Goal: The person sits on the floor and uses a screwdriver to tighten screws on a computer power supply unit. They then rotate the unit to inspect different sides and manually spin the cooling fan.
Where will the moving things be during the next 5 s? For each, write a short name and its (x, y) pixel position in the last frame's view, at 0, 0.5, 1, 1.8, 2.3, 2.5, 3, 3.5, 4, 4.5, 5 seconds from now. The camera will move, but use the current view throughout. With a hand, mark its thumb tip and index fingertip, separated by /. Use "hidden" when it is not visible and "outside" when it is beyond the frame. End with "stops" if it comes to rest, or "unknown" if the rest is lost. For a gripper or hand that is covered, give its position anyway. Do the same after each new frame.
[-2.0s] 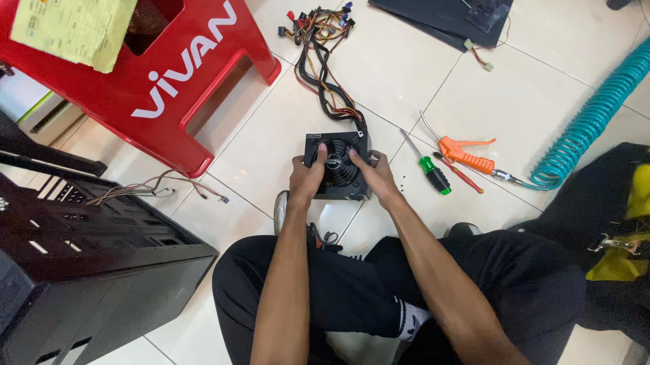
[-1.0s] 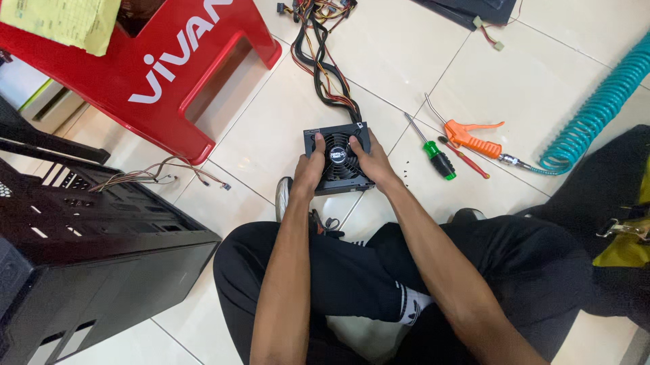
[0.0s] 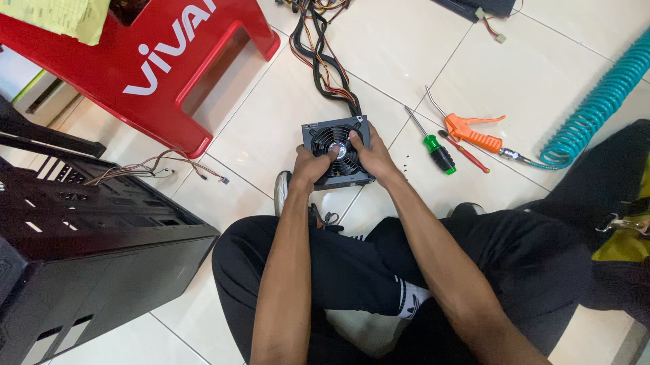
left hand: (338, 150)/(305, 150) (344, 152)/(309, 145) (342, 155)/(308, 146) (336, 157)/(306, 146) (334, 158)/(307, 149) (333, 159)/(307, 149) (335, 155)/(307, 148) (335, 157)/(303, 153) (316, 138)/(299, 149) (311, 141)/(304, 148) (325, 137)/(321, 149)
right hand: (346, 132)/(361, 123) (346, 133)/(360, 126) (349, 142)/(361, 141) (352, 145)/(365, 137) (353, 147)/(366, 140) (351, 147)/(365, 139) (353, 147)/(365, 140) (349, 149)/(363, 140) (351, 144)/(366, 135) (353, 143)/(366, 132) (354, 138)/(367, 127)

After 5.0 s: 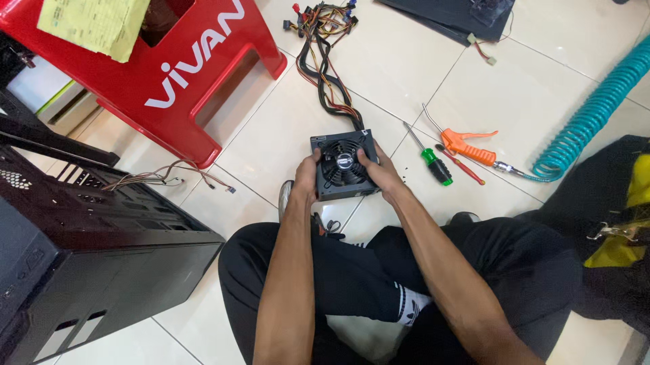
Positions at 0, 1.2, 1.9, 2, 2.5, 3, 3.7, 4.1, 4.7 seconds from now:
black power supply unit with cables: (344, 164) (340, 155) (321, 169) (321, 168) (326, 160) (338, 148) (338, 147) (321, 160) (332, 141)
left hand: (328, 149)/(324, 161) (368, 161)/(302, 140) (316, 135)/(281, 146) (317, 135)/(282, 146) (247, 129)/(290, 134) (251, 133)/(299, 130) (249, 129)/(299, 127) (322, 132)/(280, 155) (305, 129)/(320, 129)
right hand: (355, 150)/(367, 141) (353, 136)/(331, 144) (352, 158)/(345, 147) (351, 158)/(344, 147) (358, 151)/(346, 155) (354, 136)/(335, 150) (345, 137)/(330, 148) (340, 151)/(342, 137) (357, 141)/(365, 103)

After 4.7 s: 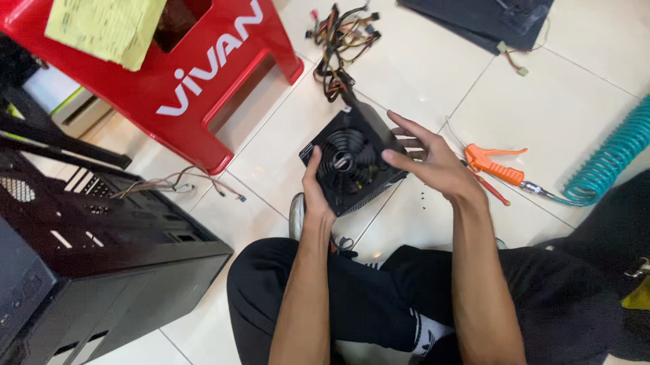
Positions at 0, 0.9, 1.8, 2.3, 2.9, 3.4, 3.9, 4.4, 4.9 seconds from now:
black power supply unit with cables: (352, 158) (370, 151) (372, 140) (372, 142) (372, 138) (367, 145) (367, 138) (371, 134) (343, 134)
left hand: (324, 145)/(339, 143) (348, 168)/(352, 139) (327, 139)/(365, 120) (331, 136)/(370, 111) (332, 138)/(364, 106) (363, 151)/(362, 137) (309, 151)/(335, 127) (329, 139)/(341, 110) (305, 141)/(322, 124)
right hand: (381, 162)/(391, 120) (352, 182)/(389, 138) (360, 157)/(399, 109) (360, 168)/(397, 114) (361, 164)/(396, 107) (361, 169)/(374, 133) (362, 168)/(377, 122) (376, 162)/(413, 120) (364, 175)/(420, 119)

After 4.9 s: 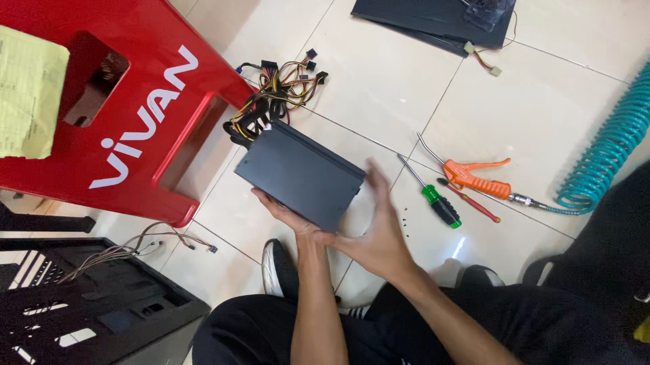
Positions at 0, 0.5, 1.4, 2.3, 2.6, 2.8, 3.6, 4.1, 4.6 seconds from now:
black power supply unit with cables: (301, 175) (338, 165) (326, 193) stops
left hand: (258, 192)/(277, 165) (275, 155)/(309, 155) (325, 180)/(307, 179) (354, 195)/(302, 168) (346, 193)/(299, 170) (347, 192)/(300, 169) (337, 188)/(295, 169) stops
right hand: (313, 239)/(371, 163) (328, 217)/(371, 167) (326, 242)/(354, 211) (327, 192)/(330, 164) (324, 190)/(331, 165) (323, 187)/(330, 163) (321, 176)/(333, 159) (326, 170)/(334, 163) (327, 168)/(332, 159)

